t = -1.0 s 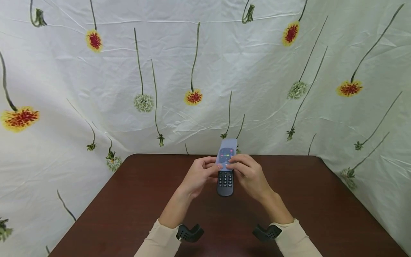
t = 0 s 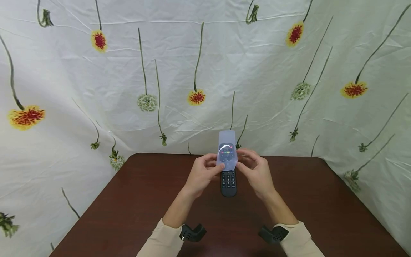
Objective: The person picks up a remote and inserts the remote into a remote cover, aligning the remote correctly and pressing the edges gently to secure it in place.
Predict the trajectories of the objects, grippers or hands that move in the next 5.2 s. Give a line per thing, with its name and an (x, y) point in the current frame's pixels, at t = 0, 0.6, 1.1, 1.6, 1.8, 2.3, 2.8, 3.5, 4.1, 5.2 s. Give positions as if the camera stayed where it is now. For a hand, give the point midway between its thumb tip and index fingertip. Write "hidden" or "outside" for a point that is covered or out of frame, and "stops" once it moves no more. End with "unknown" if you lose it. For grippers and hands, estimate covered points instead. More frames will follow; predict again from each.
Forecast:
black remote control: (228, 170) (229, 169) (230, 168) (237, 160) (238, 158) (236, 158) (232, 163) (221, 173) (220, 170) (221, 167)
translucent remote cover: (227, 151) (229, 148) (233, 146) (244, 140) (246, 138) (244, 140) (236, 145) (221, 154) (219, 150) (222, 150)
left hand: (216, 161) (217, 161) (218, 161) (225, 173) (225, 175) (224, 174) (216, 160) (211, 157) (209, 154) (212, 155)
right hand: (227, 157) (225, 158) (226, 159) (233, 153) (235, 152) (232, 153) (226, 158) (214, 170) (208, 180) (208, 176)

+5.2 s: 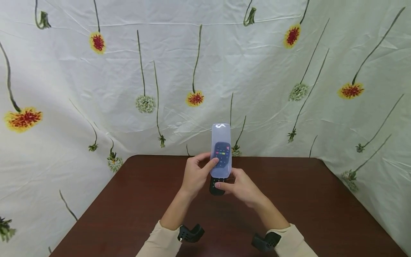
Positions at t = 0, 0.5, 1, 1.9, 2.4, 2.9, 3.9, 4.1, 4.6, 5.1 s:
black remote control: (220, 168) (222, 170) (231, 165) (234, 159) (235, 161) (223, 171) stops
translucent remote cover: (221, 151) (222, 152) (233, 148) (237, 143) (236, 146) (221, 156) (216, 155) (216, 154) (218, 152) (221, 155)
left hand: (211, 156) (212, 157) (223, 166) (225, 176) (220, 169) (208, 156) (204, 154) (205, 154) (207, 154) (210, 156)
right hand: (206, 177) (219, 160) (227, 157) (230, 153) (228, 154) (217, 164) (212, 186) (211, 185) (208, 182) (215, 168)

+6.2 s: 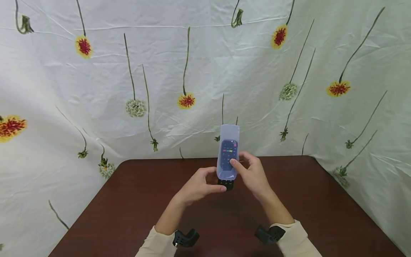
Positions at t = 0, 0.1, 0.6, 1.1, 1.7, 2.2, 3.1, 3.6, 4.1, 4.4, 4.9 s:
black remote control: (228, 165) (227, 165) (226, 164) (225, 162) (225, 164) (216, 174) (209, 169) (209, 168) (210, 169) (212, 171) (220, 166)
translucent remote cover: (228, 152) (228, 152) (227, 152) (225, 150) (226, 152) (214, 164) (205, 159) (206, 158) (208, 160) (210, 163) (219, 158)
left hand: (219, 179) (218, 179) (216, 179) (216, 178) (214, 176) (202, 160) (195, 155) (195, 154) (198, 157) (201, 158) (207, 162)
right hand: (221, 159) (222, 159) (220, 158) (219, 160) (219, 160) (209, 169) (205, 184) (201, 182) (201, 182) (207, 168) (215, 162)

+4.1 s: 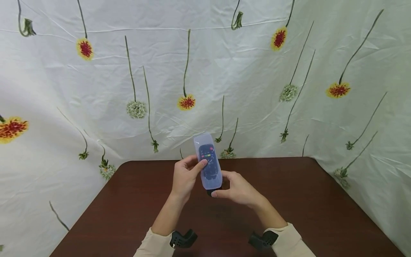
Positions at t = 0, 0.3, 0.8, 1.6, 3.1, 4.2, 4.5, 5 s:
black remote control: (210, 170) (212, 172) (220, 167) (229, 157) (216, 168) (206, 166) (206, 164) (210, 166)
translucent remote cover: (208, 161) (210, 164) (219, 159) (230, 148) (214, 162) (203, 158) (204, 158) (209, 162)
left hand: (198, 158) (201, 159) (207, 163) (214, 177) (198, 158) (190, 154) (192, 154) (198, 158)
right hand: (201, 183) (207, 169) (215, 163) (223, 156) (209, 166) (202, 186) (201, 184) (203, 175)

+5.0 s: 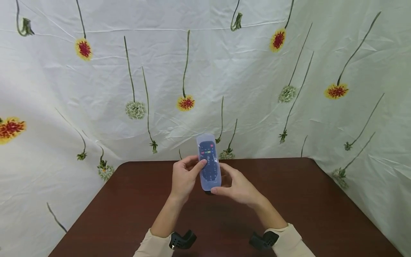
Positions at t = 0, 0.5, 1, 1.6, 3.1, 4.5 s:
black remote control: (209, 167) (221, 165) (230, 157) (230, 155) (205, 165) (209, 165)
translucent remote cover: (209, 162) (221, 161) (231, 152) (231, 151) (204, 162) (209, 164)
left hand: (198, 159) (209, 167) (214, 179) (214, 177) (194, 155) (202, 159)
right hand: (203, 175) (214, 164) (223, 157) (221, 156) (205, 184) (204, 169)

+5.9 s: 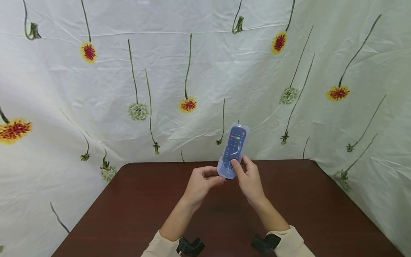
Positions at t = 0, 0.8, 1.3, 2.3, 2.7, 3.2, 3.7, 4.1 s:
black remote control: (232, 152) (219, 163) (210, 169) (203, 161) (205, 164) (215, 168) (231, 154) (232, 152)
translucent remote cover: (232, 151) (219, 162) (210, 169) (203, 162) (206, 164) (215, 169) (230, 155) (231, 153)
left hand: (217, 175) (204, 160) (201, 159) (193, 155) (196, 157) (208, 162) (217, 175) (215, 173)
right hand: (224, 157) (212, 166) (204, 177) (202, 182) (205, 178) (210, 172) (222, 160) (222, 159)

